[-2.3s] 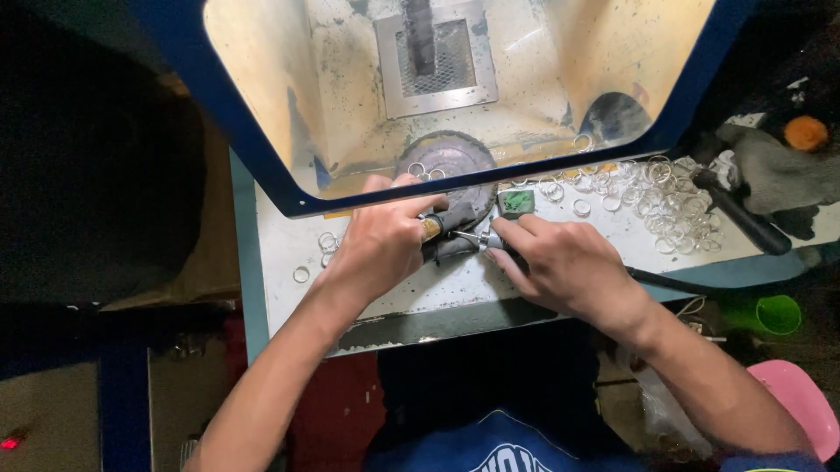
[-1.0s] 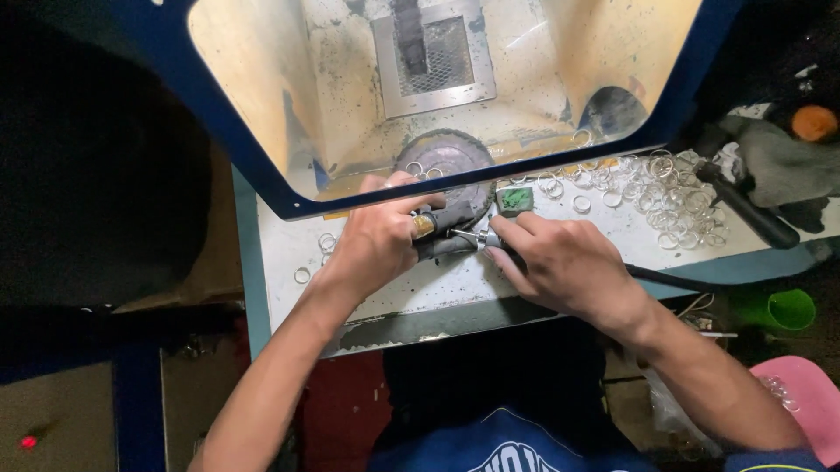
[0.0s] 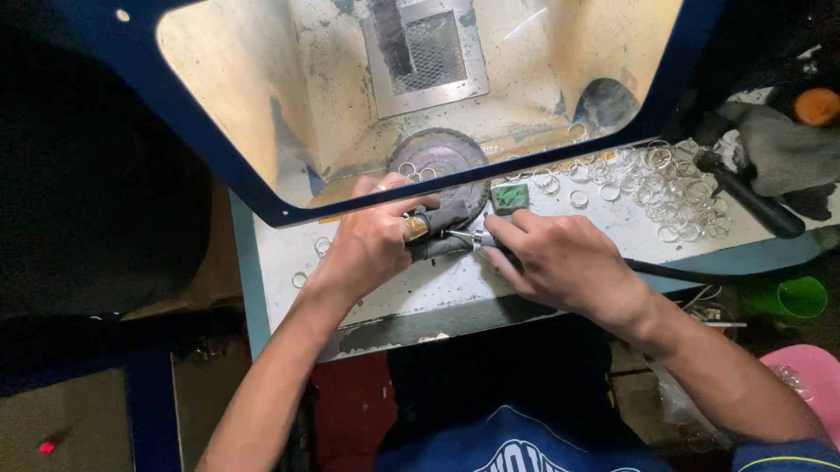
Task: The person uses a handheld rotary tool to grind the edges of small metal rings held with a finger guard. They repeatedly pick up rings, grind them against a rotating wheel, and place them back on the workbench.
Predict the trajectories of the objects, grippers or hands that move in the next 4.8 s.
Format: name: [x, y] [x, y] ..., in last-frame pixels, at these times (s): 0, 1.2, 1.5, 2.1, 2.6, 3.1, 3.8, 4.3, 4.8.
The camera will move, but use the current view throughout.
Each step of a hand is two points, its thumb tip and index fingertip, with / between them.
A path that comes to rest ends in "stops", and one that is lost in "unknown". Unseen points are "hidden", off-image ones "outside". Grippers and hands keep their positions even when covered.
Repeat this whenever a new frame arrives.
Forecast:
left hand: [402, 232]/[422, 240] [419, 228]/[419, 241] [410, 228]/[418, 241] [402, 229]/[419, 240] stops

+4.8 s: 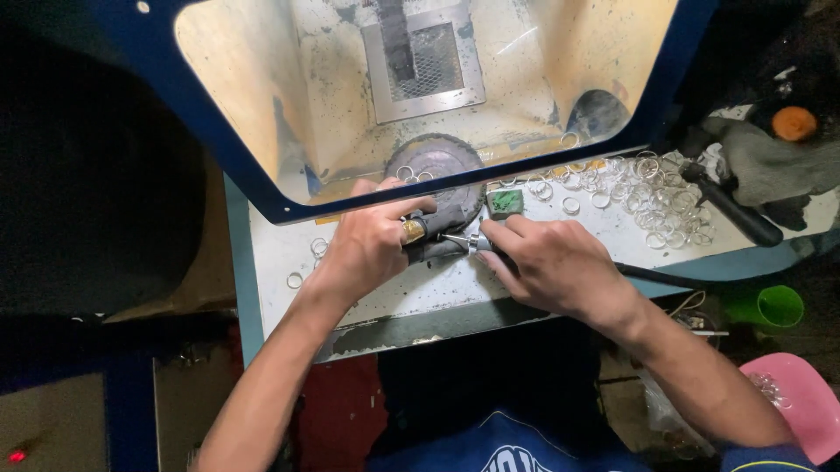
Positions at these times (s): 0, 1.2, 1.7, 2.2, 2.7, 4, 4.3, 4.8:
handheld rotary tool: [488, 244] [489, 245] [488, 243] [489, 245] [489, 246] [488, 246] [509, 247] [529, 249]
small silver ring: [440, 237] [440, 237] [441, 236] [440, 237] [440, 238] [440, 236] [417, 243] [379, 255]
left hand: [399, 232]/[419, 236] [399, 233]/[421, 236] [400, 232]/[419, 239] [400, 231]/[424, 236] [400, 232]/[422, 231] [411, 231]/[419, 235] [410, 236]/[417, 228] [398, 265]/[387, 253]
right hand: [486, 255]/[478, 223] [487, 255]/[480, 224] [486, 254]/[482, 222] [487, 256]/[480, 224] [485, 258]/[483, 229] [486, 257]/[484, 228] [500, 261]/[501, 230] [516, 261]/[523, 235]

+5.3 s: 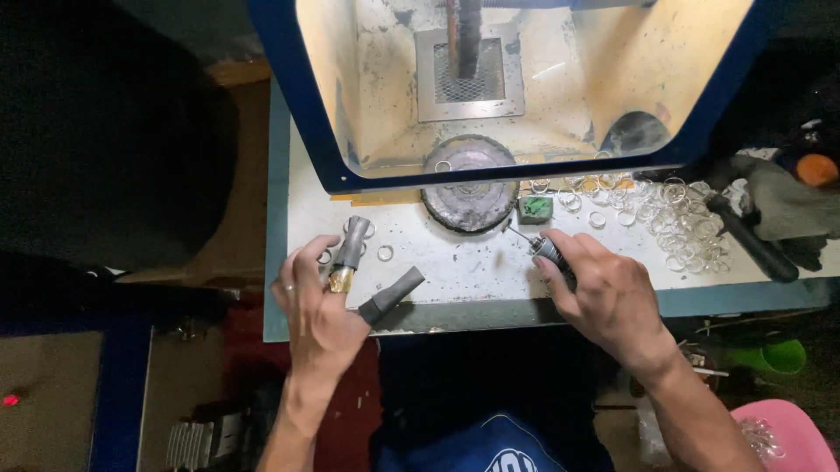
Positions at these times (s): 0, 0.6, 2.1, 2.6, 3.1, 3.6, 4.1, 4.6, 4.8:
handheld rotary tool: [550, 254] [527, 241] [464, 206] [471, 216] [483, 213] [479, 212] [570, 239] [563, 236] [560, 236]
left hand: [359, 274]/[354, 247] [404, 301]/[356, 271] [442, 314]/[414, 278] [445, 300]/[413, 283] [444, 248]/[439, 236] [443, 245]/[448, 238] [439, 243]/[449, 242] [455, 242]/[459, 231] [462, 240]/[460, 236]
right hand: [535, 261]/[546, 237] [514, 250]/[524, 216] [493, 213]/[481, 214] [491, 237]/[472, 184] [482, 227]/[489, 154] [471, 228]/[486, 148] [555, 237]/[564, 217] stops

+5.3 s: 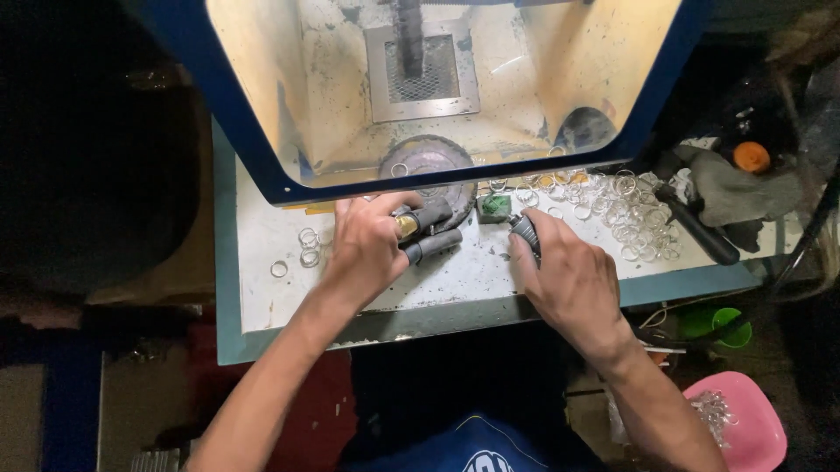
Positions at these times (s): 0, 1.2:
handheld rotary tool: [526, 233] [477, 248]
left hand: [409, 246]/[413, 242] [398, 231]/[406, 238]
right hand: [515, 239]/[527, 219] [472, 261]/[481, 241]

